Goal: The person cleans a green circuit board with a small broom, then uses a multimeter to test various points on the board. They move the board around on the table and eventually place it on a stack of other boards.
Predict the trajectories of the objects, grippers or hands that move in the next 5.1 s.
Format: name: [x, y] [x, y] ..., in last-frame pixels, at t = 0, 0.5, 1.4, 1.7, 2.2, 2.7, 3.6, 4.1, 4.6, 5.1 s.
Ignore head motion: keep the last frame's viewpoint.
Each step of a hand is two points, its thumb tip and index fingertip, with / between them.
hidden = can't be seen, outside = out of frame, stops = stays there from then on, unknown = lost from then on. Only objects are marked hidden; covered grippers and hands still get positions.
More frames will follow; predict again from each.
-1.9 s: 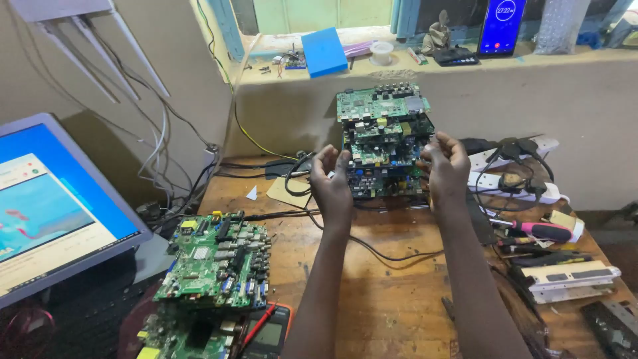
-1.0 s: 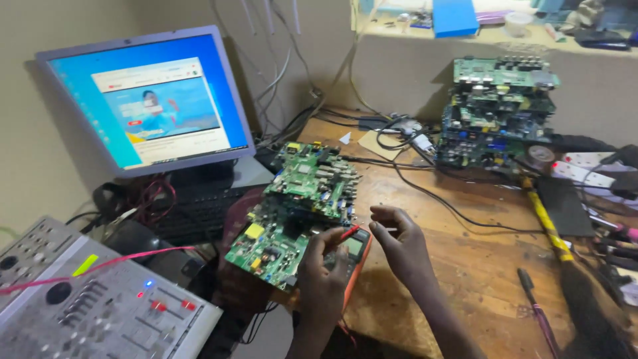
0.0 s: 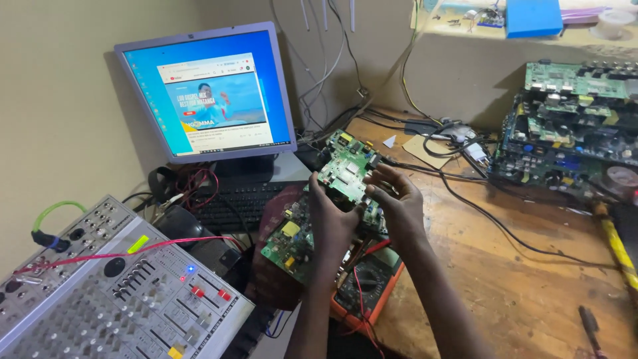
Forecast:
green circuit board: [349, 170] [357, 171] [487, 281] [484, 283] [483, 273] [478, 277] [490, 261] [467, 278] [485, 263] [470, 279]
small broom with yellow handle and black bristles: [620, 254] [620, 254] [620, 254] outside outside outside outside outside outside outside
left hand: [367, 205]/[315, 173] [366, 206]/[315, 167] [461, 298]/[458, 273] [455, 294]/[454, 274] [459, 295]/[445, 267] [457, 302]/[440, 273] [446, 285]/[451, 258] [430, 269]/[456, 263] [427, 266]/[451, 255] [429, 266]/[450, 253]
right hand: [365, 190]/[378, 166] [385, 182]/[403, 175] [557, 304]/[551, 288] [620, 323]/outside outside outside [542, 308]/[538, 299] [520, 298]/[525, 297] [519, 305]/[518, 296] [518, 293]/[521, 289]

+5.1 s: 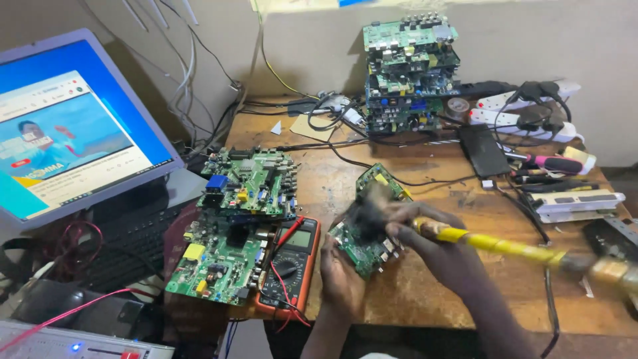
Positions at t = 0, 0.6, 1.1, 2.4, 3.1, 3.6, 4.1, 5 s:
green circuit board: [371, 227] [367, 217] [379, 196] [378, 223] [377, 213] [381, 219] [380, 225] [383, 212]
small broom with yellow handle and black bristles: [459, 237] [429, 241] [471, 223] [475, 230] [461, 217] [481, 201] [500, 198] [458, 197]
right hand: [393, 226]/[394, 222] [421, 230]/[404, 213] [391, 242]/[394, 236] [432, 204]/[433, 200] [442, 196]/[442, 192] [440, 189]/[436, 183] [470, 182]/[471, 178] [422, 212]/[425, 234]

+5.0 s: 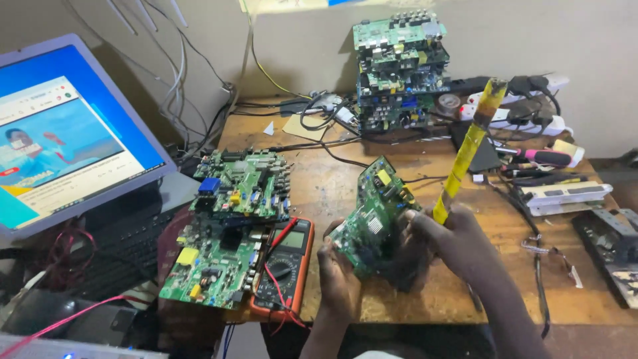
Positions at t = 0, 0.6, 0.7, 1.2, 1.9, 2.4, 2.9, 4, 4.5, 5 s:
green circuit board: [375, 219] [373, 220] [375, 229] [376, 222] [377, 221] [373, 228] [377, 225] stops
small broom with yellow handle and black bristles: [446, 204] [476, 204] [505, 204] [525, 209] [479, 217] [480, 210] [459, 208] [488, 199] stops
left hand: [331, 246]/[343, 224] [328, 245]/[339, 224] [329, 246]/[340, 227] [329, 247]/[342, 226] [329, 247]/[343, 228] [327, 248]/[340, 227] [352, 265]/[342, 238] [326, 250]/[342, 230] [331, 244]/[344, 224] [330, 250]/[344, 232]
right hand: [412, 220]/[415, 241] [429, 211]/[425, 213] [466, 188]/[467, 179] [502, 189]/[507, 180] [457, 201]/[455, 199] [452, 189]/[446, 188] [442, 193]/[434, 200] [453, 184]/[448, 182] [456, 182]/[458, 183] [462, 182]/[462, 185]

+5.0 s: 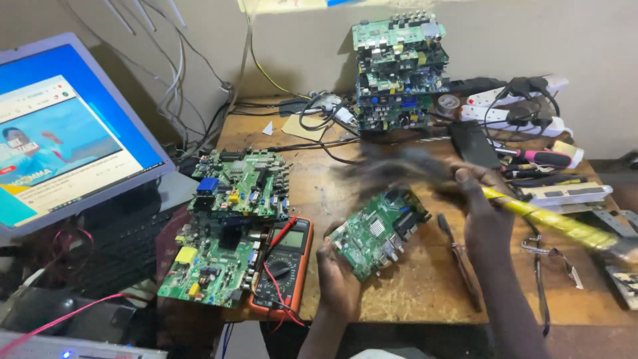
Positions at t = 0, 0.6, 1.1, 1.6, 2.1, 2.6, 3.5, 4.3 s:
small broom with yellow handle and black bristles: [488, 193] [502, 206] [511, 207] [511, 214] [506, 219] [502, 215] [479, 221] [470, 217]
right hand: [466, 177]/[465, 179] [468, 192]/[459, 179] [497, 194]/[487, 183] [483, 189]/[473, 180] [479, 195]/[477, 183] [488, 194]/[476, 189] [466, 201]/[447, 206] [449, 198]/[436, 213]

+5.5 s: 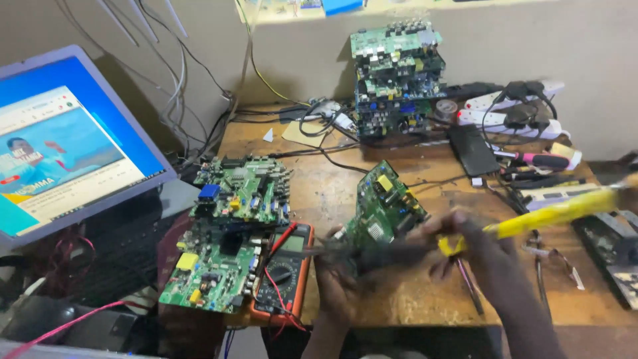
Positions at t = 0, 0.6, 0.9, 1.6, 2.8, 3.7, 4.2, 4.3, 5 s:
green circuit board: [382, 215] [377, 222] [376, 232] [372, 227] [373, 220] [373, 225] [377, 228] [376, 225] [376, 219]
small broom with yellow handle and black bristles: [469, 239] [467, 275] [462, 243] [476, 263] [464, 260] [474, 214] [486, 212] [474, 196] [445, 239]
right hand: [458, 217]/[429, 234] [457, 254]/[428, 281] [441, 222]/[429, 221] [442, 244]/[429, 262] [464, 236]/[451, 255] [459, 201]/[454, 195] [459, 189]/[442, 184] [452, 194]/[441, 187] [428, 220]/[416, 246]

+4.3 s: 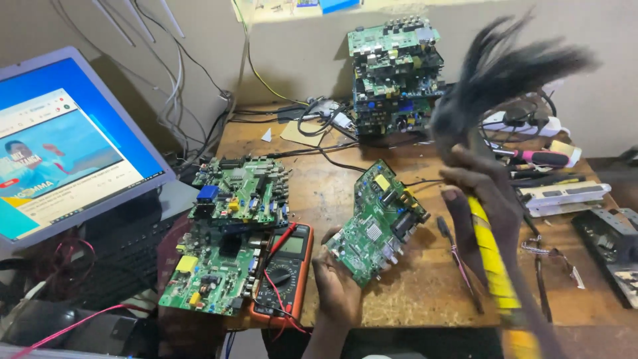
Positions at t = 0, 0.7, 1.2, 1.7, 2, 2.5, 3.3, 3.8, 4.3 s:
small broom with yellow handle and black bristles: [475, 194] [445, 238] [442, 251] [464, 223] [495, 199] [515, 197] [460, 240] [447, 265] [443, 265]
right hand: [453, 192]/[441, 185] [428, 218]/[416, 245] [426, 234]/[416, 247] [437, 227]/[426, 235] [489, 192]/[478, 183] [512, 186]/[498, 174] [443, 229]/[423, 248] [423, 252]/[405, 269] [403, 250]/[391, 253]

